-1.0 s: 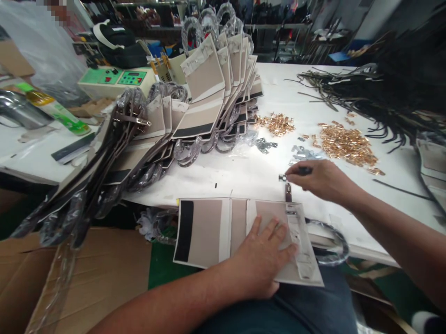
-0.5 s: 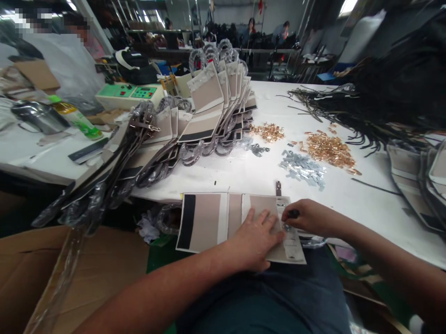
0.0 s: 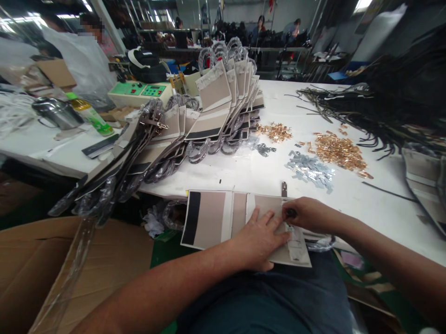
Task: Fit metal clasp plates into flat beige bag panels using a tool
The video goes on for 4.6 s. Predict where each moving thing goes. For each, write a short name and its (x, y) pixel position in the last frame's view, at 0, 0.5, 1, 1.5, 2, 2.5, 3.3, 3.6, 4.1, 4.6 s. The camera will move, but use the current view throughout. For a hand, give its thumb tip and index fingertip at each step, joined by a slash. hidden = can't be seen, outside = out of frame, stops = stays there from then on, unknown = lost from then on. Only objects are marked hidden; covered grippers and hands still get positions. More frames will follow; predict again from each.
dark-handled metal hand tool: (291, 212) (300, 215) (299, 213) (299, 215) (307, 214) (319, 217) (291, 205) (292, 215) (306, 216) hidden
left hand: (273, 264)/(293, 234) (273, 264)/(291, 231) (273, 263)/(292, 230) (273, 262)/(293, 231) (273, 263)/(293, 231) (274, 260)/(294, 231) (274, 261)/(291, 232) (275, 260)/(292, 231) (276, 263)/(290, 234) (277, 214)/(286, 203)
right hand: (292, 219)/(286, 222) (292, 219)/(292, 224) (293, 218)/(293, 225) (292, 221)/(287, 221) (295, 217)/(298, 221) (337, 191)/(341, 210) (274, 199)/(286, 218) (276, 205)/(285, 223) (300, 199)/(310, 221) unknown

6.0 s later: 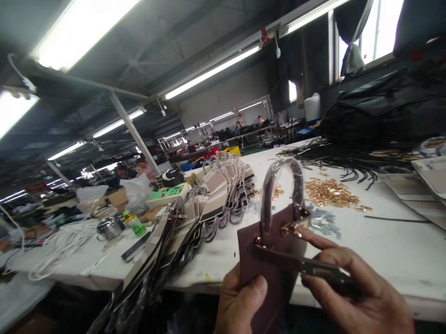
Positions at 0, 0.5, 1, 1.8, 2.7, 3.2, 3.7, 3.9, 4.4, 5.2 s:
beige bag panel with handle: (272, 274) (309, 281) outside (357, 312) (359, 311) (367, 320) (371, 321) (372, 325) (365, 314) (362, 315)
dark-handled metal hand tool: (328, 275) (331, 267) (333, 262) (317, 254) (286, 256) (296, 273) (321, 268) (319, 257) (318, 248) (318, 281)
small square metal clasp plate: hidden hidden (313, 322) (306, 287) (308, 292) (309, 295) (307, 290) (309, 294) hidden hidden
left hand: (261, 281)/(271, 256) (298, 309)/(270, 248) outside/(313, 307) (305, 293)/(317, 304) (308, 300)/(315, 304) (311, 305)/(316, 306) (309, 298)/(318, 302) (307, 300)/(317, 309) (306, 282)/(304, 262) (304, 277)/(300, 257)

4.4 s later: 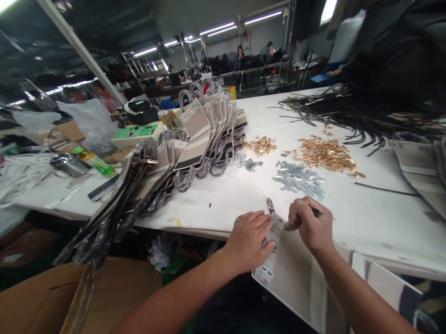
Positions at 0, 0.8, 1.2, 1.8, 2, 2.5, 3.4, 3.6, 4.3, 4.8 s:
beige bag panel with handle: (328, 283) (318, 273) (320, 276) (312, 272) (307, 268) (310, 280) stops
dark-handled metal hand tool: (301, 219) (283, 239) (304, 219) (328, 197) (330, 195) (282, 215) (281, 217) (281, 219) (284, 219) (286, 218)
thin silver backing plate: hidden hidden hidden (317, 199) (317, 198) (270, 220) stops
left hand: (274, 245)/(278, 227) (272, 237)/(273, 218) (272, 237)/(274, 219) (269, 235)/(272, 219) (269, 232)/(272, 220) (269, 234)/(273, 219) (270, 235)/(269, 219) (270, 235)/(269, 218) (270, 221)/(267, 220) (272, 224)/(264, 224)
right hand: (296, 199)/(300, 221) (284, 236)/(279, 231) (282, 236)/(278, 232) (318, 196)/(322, 198) (318, 195)/(321, 197) (273, 222)/(272, 225) (274, 224)/(272, 226) (276, 224)/(274, 227) (276, 223)/(277, 226) (274, 219)/(281, 225)

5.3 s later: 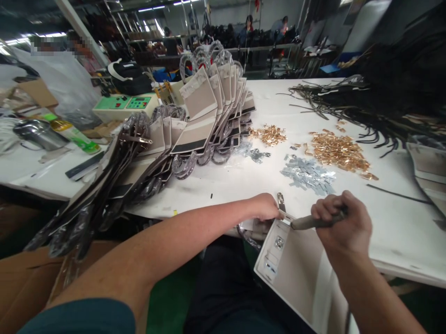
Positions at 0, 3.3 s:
dark-handled metal hand tool: (315, 221) (298, 215)
right hand: (343, 194)/(342, 209) (305, 188)/(310, 210)

